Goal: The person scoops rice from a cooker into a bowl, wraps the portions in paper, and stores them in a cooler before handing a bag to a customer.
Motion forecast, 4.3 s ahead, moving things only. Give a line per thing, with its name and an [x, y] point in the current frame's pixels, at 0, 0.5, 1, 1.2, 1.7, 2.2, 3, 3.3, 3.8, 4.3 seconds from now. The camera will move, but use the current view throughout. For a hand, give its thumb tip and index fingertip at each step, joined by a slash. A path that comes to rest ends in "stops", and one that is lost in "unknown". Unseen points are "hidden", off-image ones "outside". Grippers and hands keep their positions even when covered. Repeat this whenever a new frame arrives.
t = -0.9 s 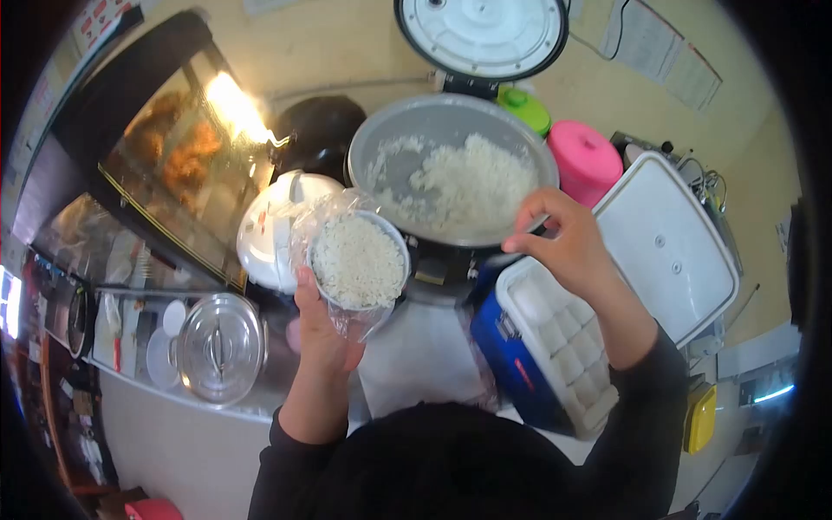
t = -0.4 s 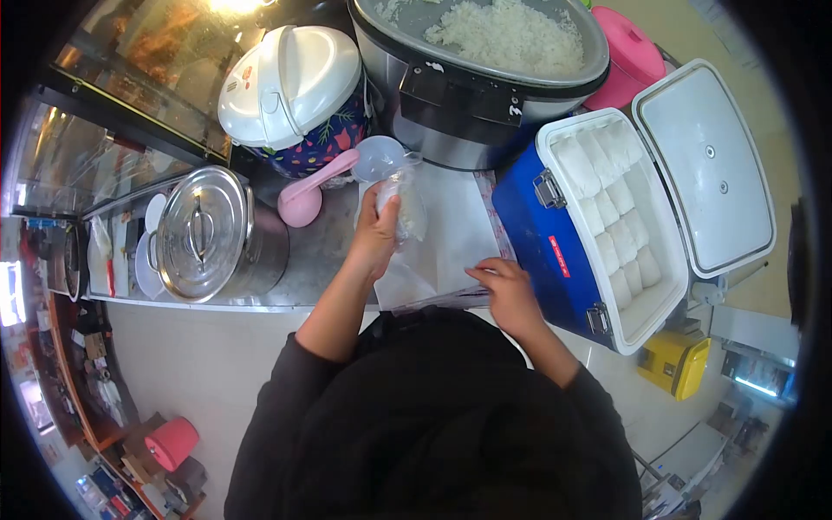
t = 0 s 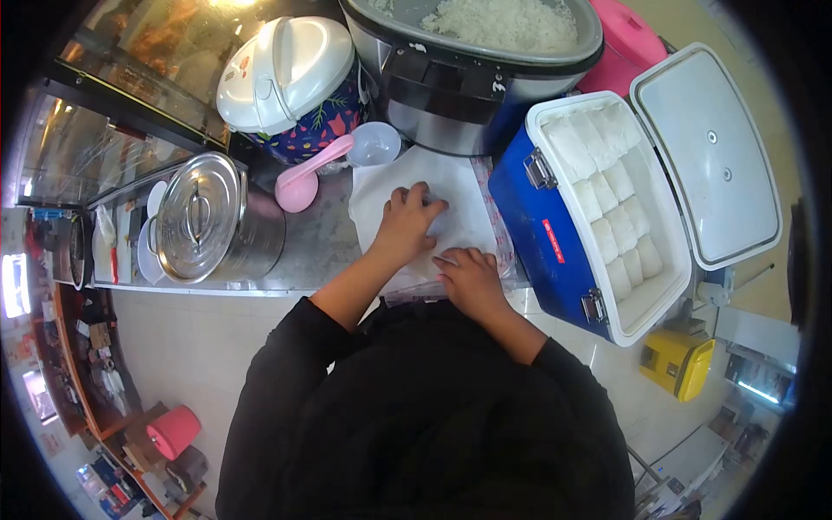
small bowl lined with clear plastic: [424, 214] [335, 209] [325, 222] stops
white wrapping paper sheet: [429, 218] [429, 218] [415, 220] [416, 236] [422, 244] [423, 238] [419, 243] [420, 243] [422, 230] [424, 230]
portion of white rice: [403, 202] [412, 206] [412, 206] [415, 238] hidden hidden hidden hidden hidden hidden
left hand: [429, 239]/[443, 208] [355, 230]/[336, 194] [377, 273]/[384, 267] [375, 286]/[378, 286] [382, 240]/[381, 222] [423, 240]/[420, 202] [377, 254]/[389, 243] [381, 256]/[395, 245] [399, 225]/[397, 214] [404, 234]/[404, 223]
right hand: [443, 281]/[438, 265] [413, 275]/[416, 273] [462, 262]/[461, 253] [481, 282]/[475, 281] [477, 216]/[473, 203] [444, 190]/[442, 169] [474, 258]/[458, 250] [460, 263]/[450, 250] [451, 226]/[459, 212] [447, 239]/[444, 227]

